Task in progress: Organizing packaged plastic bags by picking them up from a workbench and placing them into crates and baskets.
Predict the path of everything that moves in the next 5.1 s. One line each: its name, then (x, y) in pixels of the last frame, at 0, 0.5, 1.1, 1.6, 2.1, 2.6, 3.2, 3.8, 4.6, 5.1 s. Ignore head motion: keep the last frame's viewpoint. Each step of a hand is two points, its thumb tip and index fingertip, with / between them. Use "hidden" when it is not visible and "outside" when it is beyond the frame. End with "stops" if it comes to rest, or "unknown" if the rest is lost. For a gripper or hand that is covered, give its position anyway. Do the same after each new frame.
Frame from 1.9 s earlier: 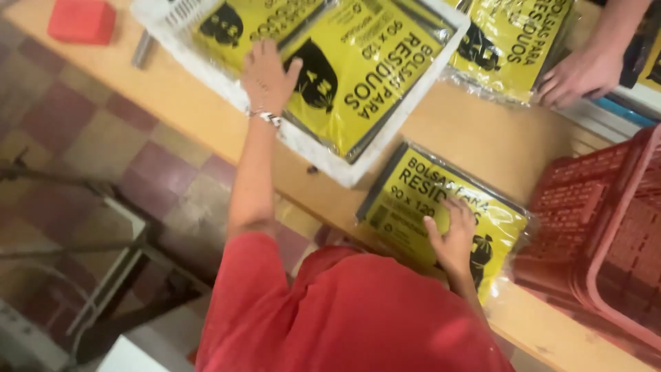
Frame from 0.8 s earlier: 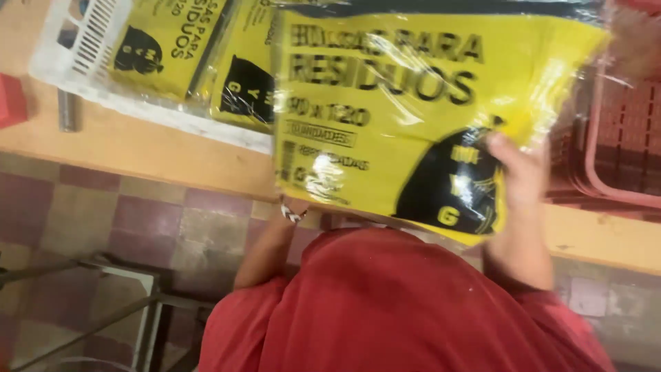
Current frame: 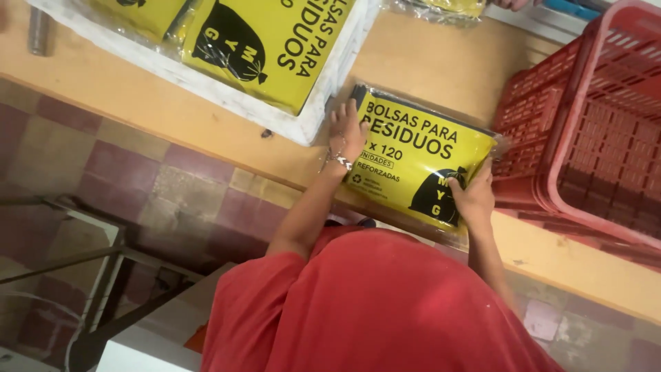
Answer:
yellow trash bag pack: (419, 160) (404, 144) (404, 144) (404, 144) (404, 144) hidden hidden hidden hidden hidden
yellow trash bag pack: (274, 36) (274, 36) (284, 18) outside (491, 154) (458, 163) (421, 160) (415, 161) (409, 159) (408, 160)
left hand: (365, 122)/(352, 100) outside outside (208, 27)/outside (381, 138)/(402, 146) (368, 124)/(358, 114) (372, 133)/(347, 111) (365, 129)/(340, 117) (387, 147)/(362, 133) (369, 147)/(356, 138)
right hand: (447, 181)/(490, 160) (435, 177)/(466, 153) (380, 159)/(396, 139) (361, 164)/(361, 126) (552, 196)/(579, 167) (574, 150)/(563, 147) (437, 160)/(474, 130) (431, 170)/(465, 144) (463, 174)/(478, 193) (445, 177)/(464, 190)

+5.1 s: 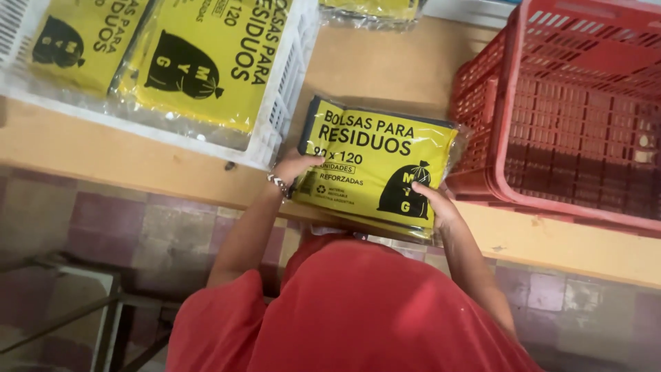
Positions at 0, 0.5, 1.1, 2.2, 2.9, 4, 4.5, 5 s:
yellow trash bag pack: (374, 167) (382, 178) (376, 162) (367, 171) (379, 179) (398, 171) (380, 162) (378, 162)
left hand: (331, 164)/(319, 156) (333, 168)/(324, 153) (348, 136)/(326, 107) (337, 176)/(328, 169) (341, 189)/(346, 184) (358, 206)/(337, 180) (354, 172)/(344, 159) (354, 172)/(347, 164)
right hand: (409, 182)/(433, 188) (403, 200)/(418, 205) (386, 246)/(390, 236) (368, 164)/(394, 157) (392, 184)/(410, 174) (414, 199)/(437, 168) (399, 179)/(411, 169) (404, 174)/(405, 163)

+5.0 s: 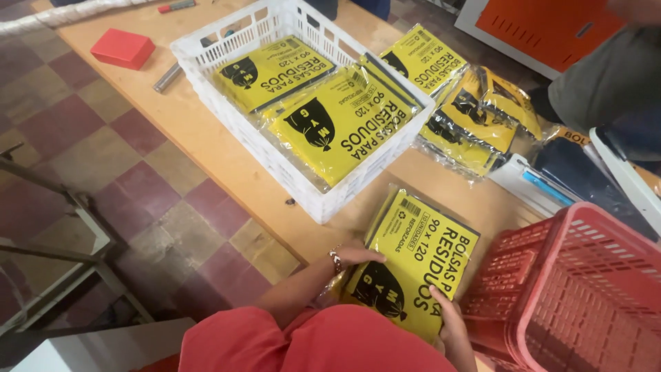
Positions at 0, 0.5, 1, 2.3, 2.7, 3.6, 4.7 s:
yellow trash bag pack: (409, 265) (422, 244) (429, 219) (428, 211) stops
yellow trash bag pack: (390, 85) (390, 85) (390, 85) (390, 85) (390, 84) (388, 90) (347, 166)
left hand: (388, 260)/(382, 252) (404, 237)/(387, 231) (404, 214)/(392, 198) (301, 117)/(290, 119) (382, 106)/(384, 87) (382, 108)/(390, 96) (261, 118)/(244, 77)
right hand: (428, 287)/(430, 279) (431, 256)/(445, 260) (425, 238)/(447, 244) (298, 179)/(310, 162) (291, 191)/(307, 161) (290, 184)/(307, 160) (369, 249)/(374, 250)

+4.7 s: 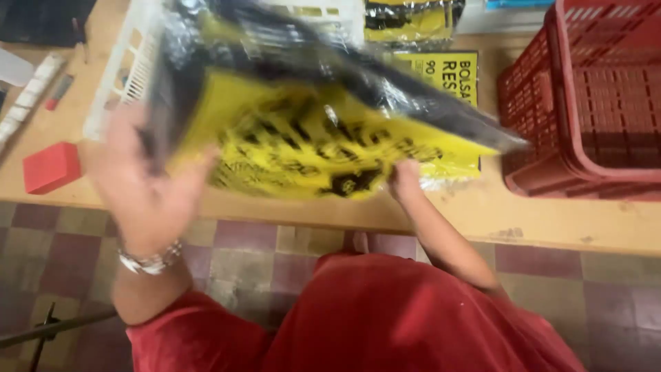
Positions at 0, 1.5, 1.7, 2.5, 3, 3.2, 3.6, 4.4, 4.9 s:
yellow trash bag pack: (320, 119) (420, 195) (422, 201) (425, 199) (415, 207) stops
yellow trash bag pack: (283, 81) (283, 81) (283, 81) (283, 81) (283, 81) (272, 82) (269, 82) (227, 89) (259, 100)
left hand: (211, 138)/(162, 111) (362, 181)/(355, 185) (365, 183)/(352, 174) (408, 196)/(391, 170) (255, 117)/(229, 119) (249, 133)/(228, 135) (232, 124)/(222, 132) (229, 95)/(218, 89) (298, 177)/(298, 173)
right hand: (390, 173)/(394, 171) (486, 200)/(488, 182) (486, 213)/(493, 187) (450, 205)/(476, 183) (422, 180)/(440, 165) (395, 174)/(396, 163) (308, 178)/(300, 175) (263, 113)/(247, 137) (311, 110)/(318, 105)

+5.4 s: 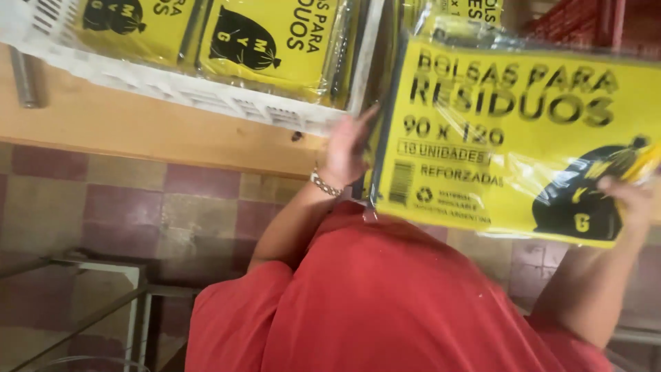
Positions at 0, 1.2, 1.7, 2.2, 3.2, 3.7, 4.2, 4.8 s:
yellow trash bag pack: (506, 139) (442, 162) (433, 172) (433, 172) (433, 172) (433, 172) hidden hidden
yellow trash bag pack: (271, 26) (271, 26) (271, 26) outside (401, 77) (491, 183) (450, 170) (439, 180)
left hand: (369, 127)/(382, 107) (390, 156)/(365, 158) (246, 28)/(220, 11) outside/(225, 8) (396, 149)/(389, 146) (411, 172)/(406, 157) (393, 158)/(374, 142) (383, 157)/(356, 147)
right hand: (564, 190)/(557, 182) (461, 171)/(496, 162) (488, 160)/(537, 149) (462, 143)/(470, 130) (483, 94)/(500, 92) (559, 191)/(563, 173) (483, 170)/(507, 168) (470, 171)/(472, 178)

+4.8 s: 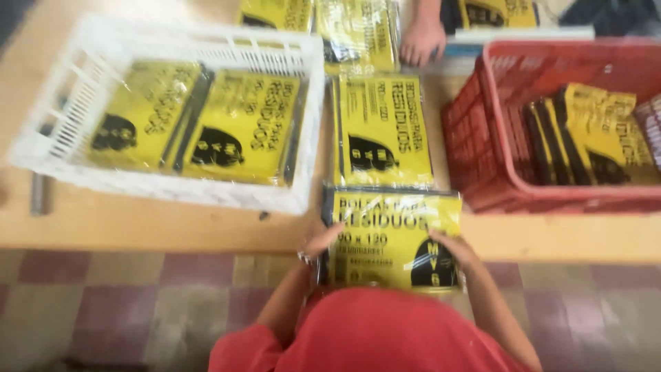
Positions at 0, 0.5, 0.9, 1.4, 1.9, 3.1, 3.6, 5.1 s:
yellow trash bag pack: (393, 240) (391, 249) (390, 250) (384, 244) (402, 250) (136, 286) outside outside
left hand: (350, 226)/(328, 220) (347, 232)/(345, 217) (345, 242)/(325, 235) (342, 252)/(316, 247) (347, 263)/(335, 250) (114, 315)/(102, 300) outside outside
right hand: (420, 229)/(431, 236) (435, 234)/(434, 230) (435, 248)/(432, 249) (427, 251)/(443, 248) (449, 273)/(446, 261) (262, 273)/(265, 249) (89, 286)/(91, 252) outside/(10, 143)

